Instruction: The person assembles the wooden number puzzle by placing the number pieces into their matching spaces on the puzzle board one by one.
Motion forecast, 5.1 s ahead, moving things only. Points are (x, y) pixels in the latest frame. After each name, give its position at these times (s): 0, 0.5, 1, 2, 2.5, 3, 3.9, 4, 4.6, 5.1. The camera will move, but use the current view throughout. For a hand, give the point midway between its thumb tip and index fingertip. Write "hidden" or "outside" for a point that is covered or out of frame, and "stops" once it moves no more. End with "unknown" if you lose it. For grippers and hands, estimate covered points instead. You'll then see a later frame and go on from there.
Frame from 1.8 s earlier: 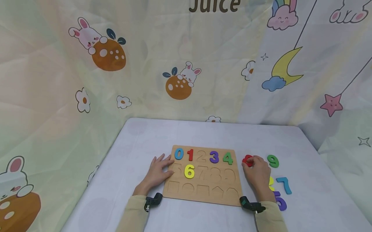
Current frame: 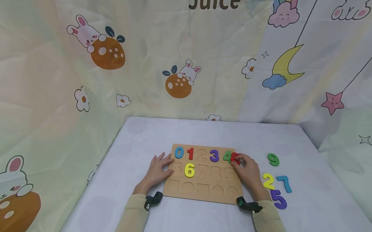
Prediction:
red number 8 piece: (235, 158) (232, 158) (231, 159) (223, 164) (220, 168) (220, 169) (217, 171) stops
right hand: (236, 162) (233, 162) (231, 162) (223, 165) (220, 170) (219, 170) (215, 173) stops

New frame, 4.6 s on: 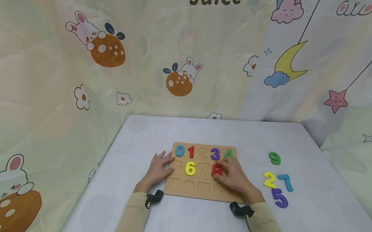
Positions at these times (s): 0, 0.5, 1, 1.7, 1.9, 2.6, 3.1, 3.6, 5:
right hand: (215, 172) (216, 171) (215, 171) (225, 162) (234, 159) (251, 160) (248, 161) (250, 161) (273, 160)

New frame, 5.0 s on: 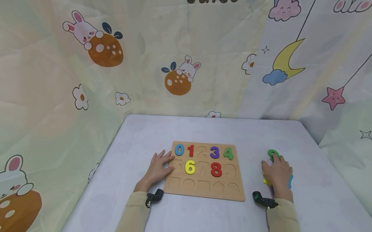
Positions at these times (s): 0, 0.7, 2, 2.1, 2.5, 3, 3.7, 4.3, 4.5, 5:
green number 9 piece: (274, 155) (263, 155) (255, 158) (254, 158) (248, 159) (242, 162) (232, 168) stops
right hand: (272, 158) (263, 158) (258, 159) (256, 158) (248, 158) (241, 160) (232, 168) stops

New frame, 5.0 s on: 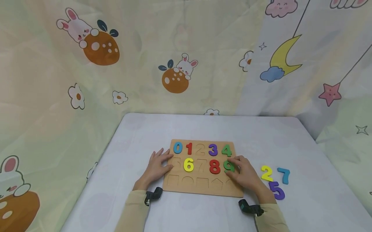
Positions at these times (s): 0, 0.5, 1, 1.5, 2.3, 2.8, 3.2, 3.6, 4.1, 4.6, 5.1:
yellow number 2 piece: (267, 173) (267, 173) (267, 173) (267, 173) (267, 173) (257, 167) (245, 167) (233, 167) (229, 167) (224, 164) (218, 161)
right hand: (229, 167) (249, 158) (263, 159) (266, 166) (267, 174) (258, 169) (246, 168) (234, 169) (229, 168) (224, 165) (219, 161)

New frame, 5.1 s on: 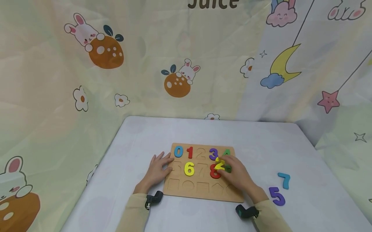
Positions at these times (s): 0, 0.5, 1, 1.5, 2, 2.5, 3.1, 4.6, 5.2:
yellow number 2 piece: (220, 164) (213, 160) (208, 161) (205, 160) (204, 157) (202, 155) stops
right hand: (219, 165) (212, 162) (206, 163) (204, 162) (203, 160) (202, 158) (201, 157) (210, 157) (225, 163)

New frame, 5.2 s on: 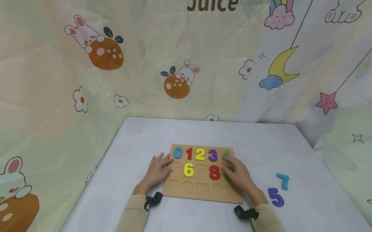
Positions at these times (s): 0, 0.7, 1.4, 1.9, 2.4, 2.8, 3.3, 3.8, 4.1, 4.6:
blue number 7 piece: (284, 180) (284, 180) (284, 180) (284, 179) (284, 178) (277, 173) (273, 172) (268, 170) (259, 168) (252, 167)
right hand: (224, 164) (235, 167) (253, 167) (273, 171) (286, 175) (276, 173) (273, 173) (269, 172) (260, 171) (251, 169)

